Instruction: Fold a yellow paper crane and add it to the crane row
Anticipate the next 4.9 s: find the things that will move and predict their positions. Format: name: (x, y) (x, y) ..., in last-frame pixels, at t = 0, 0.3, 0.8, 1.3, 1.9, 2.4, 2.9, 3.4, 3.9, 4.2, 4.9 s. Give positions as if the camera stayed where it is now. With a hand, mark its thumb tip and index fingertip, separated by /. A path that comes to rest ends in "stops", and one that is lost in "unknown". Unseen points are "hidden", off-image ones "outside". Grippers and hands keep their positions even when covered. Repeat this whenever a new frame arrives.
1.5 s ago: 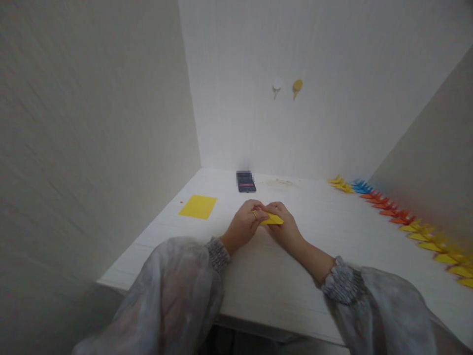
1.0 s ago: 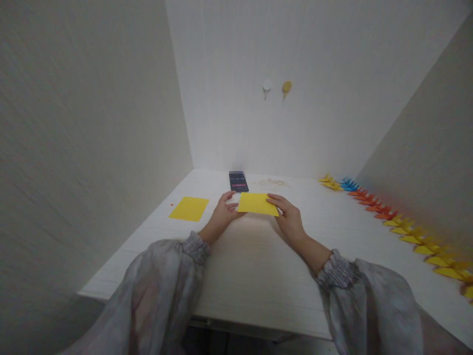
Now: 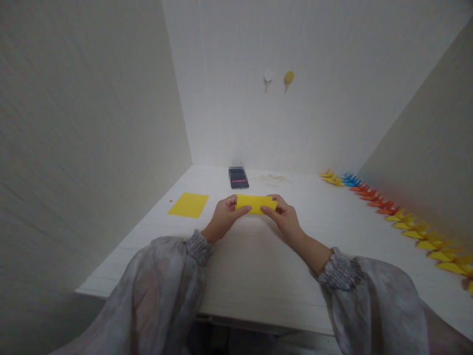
yellow origami paper sheet: (256, 204) (255, 206) (256, 205) (256, 205) (251, 209) (253, 207) (248, 207) (245, 203) (246, 204) (246, 204) (250, 212)
left hand: (251, 207)/(249, 203) (251, 206)/(244, 201) (249, 204)/(239, 191) (248, 202)/(248, 201) (246, 203)/(245, 203) (246, 201)/(247, 201) (241, 202)/(241, 203) (239, 198)/(238, 201) (240, 198)/(239, 202) (240, 198)/(238, 202) (244, 203)/(244, 207)
right hand: (263, 207)/(261, 206) (265, 204)/(268, 209) (266, 204)/(273, 196) (267, 203)/(269, 203) (261, 205)/(264, 207) (263, 204)/(265, 206) unknown

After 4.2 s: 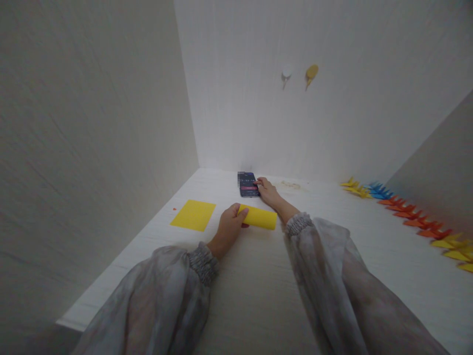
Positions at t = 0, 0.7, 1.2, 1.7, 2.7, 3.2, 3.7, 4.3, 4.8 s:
yellow origami paper sheet: (257, 217) (262, 227) (276, 228) (276, 227) (277, 228) (277, 229) (280, 229) (280, 230) (276, 237)
left hand: (250, 210)/(248, 214) (255, 216)/(255, 220) (270, 222)/(264, 214) (266, 220)/(264, 216) (266, 221)/(265, 220) (265, 219)/(265, 219) (263, 216)/(263, 215) (262, 216)/(263, 216) (267, 221)/(268, 213)
right hand: (260, 187)/(256, 179) (268, 210)/(259, 214) (279, 221)/(277, 222) (281, 222)/(280, 221) (282, 222)/(282, 222) (282, 222)/(281, 224) (283, 222)/(282, 224) (283, 222)/(282, 225) (276, 229)/(278, 232)

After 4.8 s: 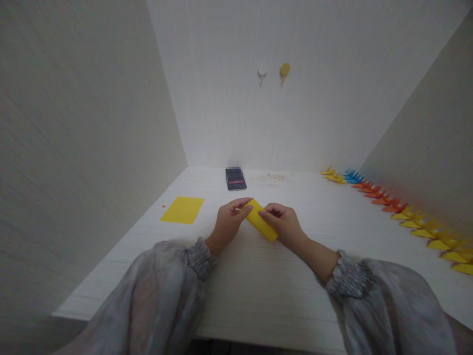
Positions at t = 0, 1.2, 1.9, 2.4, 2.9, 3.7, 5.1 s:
yellow origami paper sheet: (262, 220) (263, 214) (264, 220) (255, 217) (257, 209) (255, 216) (250, 217)
left hand: (253, 207)/(253, 200) (252, 206)/(247, 196) (252, 206)/(251, 203) (247, 203)/(246, 204) (244, 201)/(242, 202) (252, 211)/(251, 211) (253, 208)/(250, 212)
right hand: (261, 213)/(263, 216) (265, 207)/(266, 210) (263, 211)/(265, 214) (260, 213)/(260, 214) (268, 204)/(268, 206) (265, 207)/(264, 209) (263, 208)/(262, 213)

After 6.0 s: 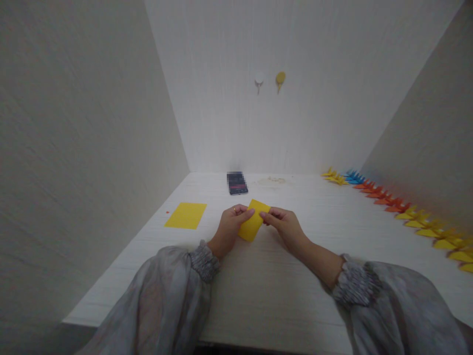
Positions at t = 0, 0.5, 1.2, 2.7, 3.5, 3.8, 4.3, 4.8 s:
yellow origami paper sheet: (253, 220) (256, 224) (254, 224) (259, 232) (256, 228) (250, 219) (260, 229) (268, 225)
right hand: (262, 214)/(263, 222) (265, 212)/(267, 223) (259, 217)/(259, 226) (258, 222)/(259, 229) (266, 219)/(268, 227) (272, 210)/(271, 217) (261, 219)/(259, 224) (268, 216)/(267, 218)

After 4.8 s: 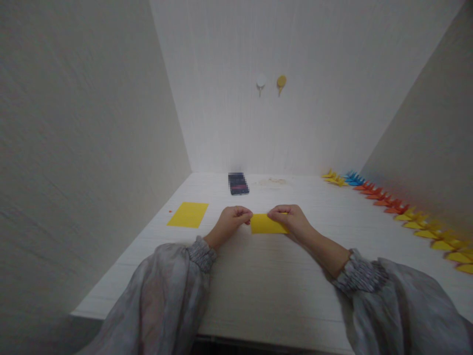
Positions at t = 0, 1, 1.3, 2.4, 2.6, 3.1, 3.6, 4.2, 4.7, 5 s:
yellow origami paper sheet: (269, 224) (258, 211) (264, 213) (263, 215) (264, 213) (262, 222) (262, 217) (264, 219) (266, 215) (267, 215)
left hand: (252, 214)/(253, 218) (250, 208)/(249, 210) (257, 210)/(256, 210) (255, 210)/(258, 209) (256, 211)/(258, 208) (258, 212)/(261, 211) (254, 205)/(264, 213) (262, 220)/(261, 211) (261, 216)/(260, 216) (260, 211)/(259, 212)
right hand: (269, 215)/(268, 217) (273, 203)/(267, 207) (263, 212)/(262, 215) (267, 212)/(260, 205) (264, 215)/(259, 208) (267, 216)/(259, 208) (270, 213)/(259, 205) (266, 210)/(259, 208) (268, 208)/(265, 212) (269, 207)/(267, 210)

